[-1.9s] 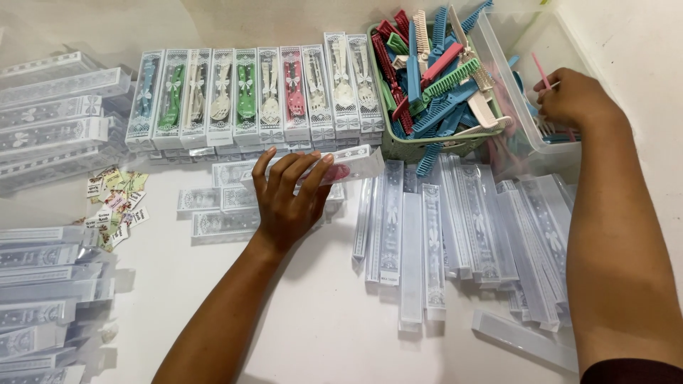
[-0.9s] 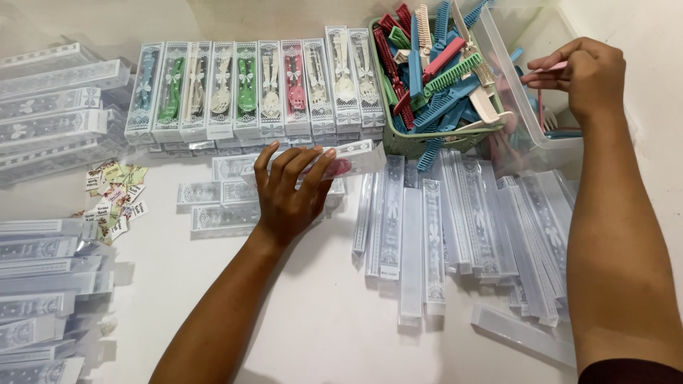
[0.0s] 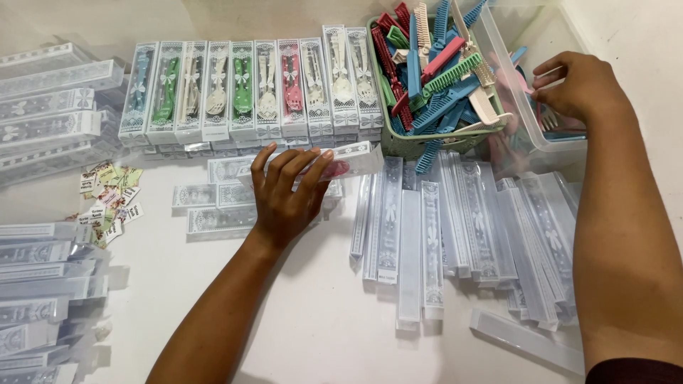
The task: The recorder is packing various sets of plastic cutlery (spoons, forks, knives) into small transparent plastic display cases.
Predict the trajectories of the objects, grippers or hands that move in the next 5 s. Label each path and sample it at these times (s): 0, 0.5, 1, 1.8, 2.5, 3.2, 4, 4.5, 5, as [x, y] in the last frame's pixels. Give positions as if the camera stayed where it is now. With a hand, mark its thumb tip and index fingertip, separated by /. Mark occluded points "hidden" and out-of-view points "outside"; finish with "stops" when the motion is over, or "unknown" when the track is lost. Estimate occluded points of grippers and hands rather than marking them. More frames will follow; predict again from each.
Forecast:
right hand: [535, 98]/[541, 78] [513, 122]/[511, 101] [519, 124]/[514, 125] [516, 128]/[516, 125] [501, 123]/[505, 119] [521, 119]/[525, 116] [509, 112]/[519, 121] [509, 122]/[522, 119] [515, 112]/[515, 98]

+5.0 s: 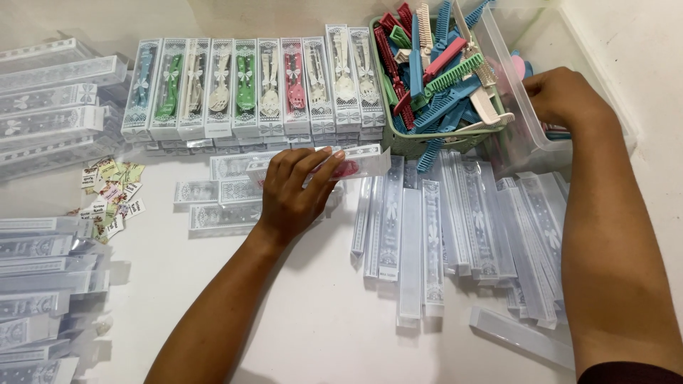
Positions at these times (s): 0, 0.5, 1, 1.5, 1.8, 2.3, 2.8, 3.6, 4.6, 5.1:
clear display case with pink spoon: [321, 166] [314, 163] [303, 155] [297, 154] [293, 151] [293, 155] [290, 151] [295, 154] [347, 158] [319, 153]
pink plastic fork: hidden [547, 53] [486, 86] [424, 115] [419, 120] [386, 139] [335, 146] [304, 153] [346, 159] [318, 155]
left hand: [340, 175]/[339, 153] [335, 169]/[339, 148] [324, 156]/[333, 136] [314, 155]/[313, 134] [304, 153]/[307, 131] [310, 154]/[310, 134] [307, 151]/[307, 130] [317, 159]/[317, 135] [341, 175]/[324, 143] [326, 163]/[317, 134]
right hand: [517, 110]/[517, 96] [552, 69]/[558, 54] [491, 80]/[530, 59] [444, 102]/[455, 85] [443, 109]/[444, 99] [405, 123]/[410, 116] [387, 137]/[389, 132] [368, 155]/[371, 135] [352, 163]/[362, 137] [372, 144]/[383, 136]

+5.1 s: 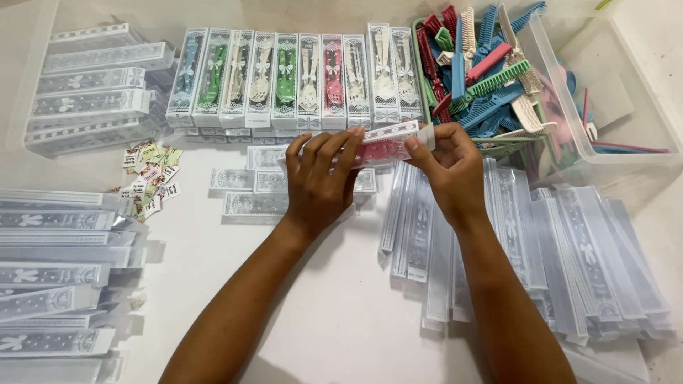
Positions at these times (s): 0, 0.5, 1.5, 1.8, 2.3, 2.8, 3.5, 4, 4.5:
clear display case with pink spoon: [357, 148] [362, 152] [360, 160] [357, 158] [367, 149] [352, 153] [351, 154] [350, 151] [341, 148]
pink plastic fork: [356, 150] [358, 154] [360, 164] [357, 162] [365, 153] [353, 156] hidden hidden hidden
pink plastic chopstick: [586, 108] [586, 108] [586, 108] [586, 108] [586, 108] [586, 108] [590, 77] [592, 59] [470, 143]
left hand: [363, 159]/[359, 129] [361, 163]/[356, 129] [361, 164]/[375, 140] [360, 162]/[373, 139] [362, 163]/[361, 134] [360, 159]/[356, 131] [368, 163]/[361, 135] [363, 158]/[358, 133] [347, 157]/[337, 131]
right hand: [411, 143]/[423, 137] [429, 180]/[419, 130] [426, 160]/[400, 149] [425, 143]/[407, 139] [415, 148]/[427, 125] [428, 134]/[438, 112] [584, 133]/[592, 127] [580, 74]/[579, 62] [466, 145]/[469, 130]

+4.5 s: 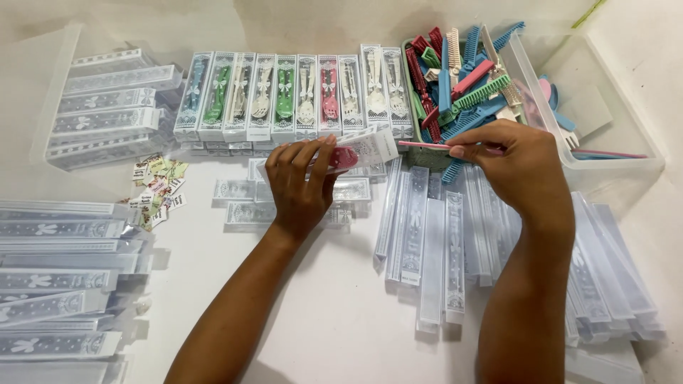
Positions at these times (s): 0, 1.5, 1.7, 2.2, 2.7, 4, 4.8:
clear display case with pink spoon: [335, 155] [325, 153] [331, 159] [328, 158] [331, 156] [354, 153] [354, 154]
pink plastic chopstick: [452, 147] [452, 126] [426, 129] [370, 145] hidden hidden hidden
left hand: [341, 163]/[331, 138] [332, 158]/[328, 136] [341, 163]/[338, 142] [340, 163]/[338, 141] [344, 163]/[342, 140] [358, 171]/[342, 138] [360, 171]/[345, 141]
right hand: [452, 150]/[455, 136] [473, 121]/[483, 114] [438, 124]/[455, 115] [411, 131]/[416, 116] [411, 133]/[386, 135] [382, 160]/[390, 145] [573, 132]/[574, 124]

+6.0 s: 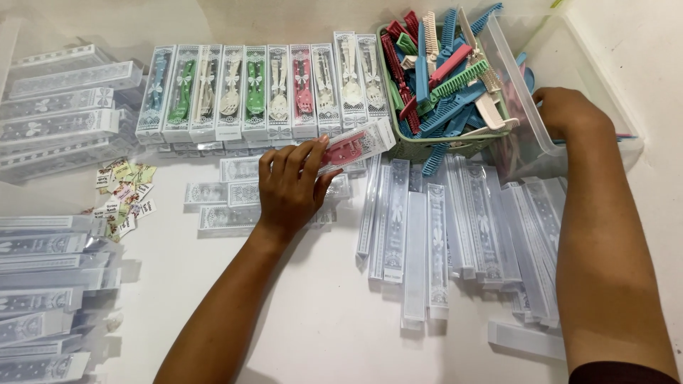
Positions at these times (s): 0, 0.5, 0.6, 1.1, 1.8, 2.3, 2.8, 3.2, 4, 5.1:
clear display case with pink spoon: [332, 151] [332, 153] [332, 152] [334, 153] [334, 156] [326, 149] [312, 140] [283, 130] [307, 139] [317, 147]
pink plastic fork: [331, 155] [331, 156] [330, 155] [333, 157] [333, 158] [325, 151] [311, 143] [283, 130] [305, 142] hidden
pink plastic chopstick: hidden hidden hidden [560, 87] [579, 63] [405, 139] [373, 163] [359, 130] [413, 119] [345, 144]
left hand: [339, 170]/[322, 138] [339, 171]/[323, 140] [338, 171]/[323, 139] [340, 171]/[325, 140] [340, 173]/[326, 141] [331, 164]/[312, 135] [319, 155]/[297, 128] [299, 145]/[266, 121] [307, 151]/[290, 126] [318, 158]/[308, 134]
right hand: [532, 124]/[531, 111] [532, 129]/[528, 117] [538, 130]/[529, 114] [534, 89]/[539, 83] [601, 44]/[604, 12] [409, 121]/[419, 113] [360, 165]/[359, 158] [374, 151]/[356, 122] [440, 115]/[423, 109] [386, 132]/[384, 131]

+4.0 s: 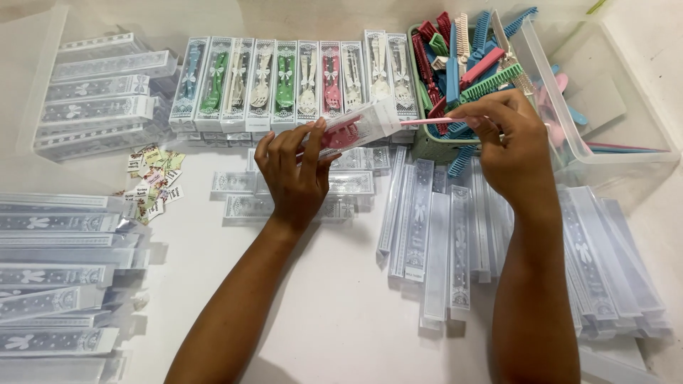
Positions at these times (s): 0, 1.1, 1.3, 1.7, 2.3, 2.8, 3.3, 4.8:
clear display case with pink spoon: [335, 135] [344, 144] [346, 145] [348, 146] [350, 145] [347, 145] [346, 151] [348, 153]
pink plastic chopstick: [444, 121] [371, 143] hidden hidden hidden hidden hidden hidden
left hand: [334, 148]/[319, 121] [344, 155]/[336, 130] [347, 158]/[340, 133] [349, 160]/[339, 132] [350, 157]/[346, 133] [343, 157]/[337, 135] [344, 160]/[339, 136] [351, 163]/[341, 138]
right hand: [472, 117]/[455, 111] [414, 133]/[411, 132] [414, 131]/[387, 137] [412, 130]/[393, 130] [397, 142]/[395, 135] [399, 148]/[412, 126] [395, 157]/[398, 127] [401, 156]/[411, 137]

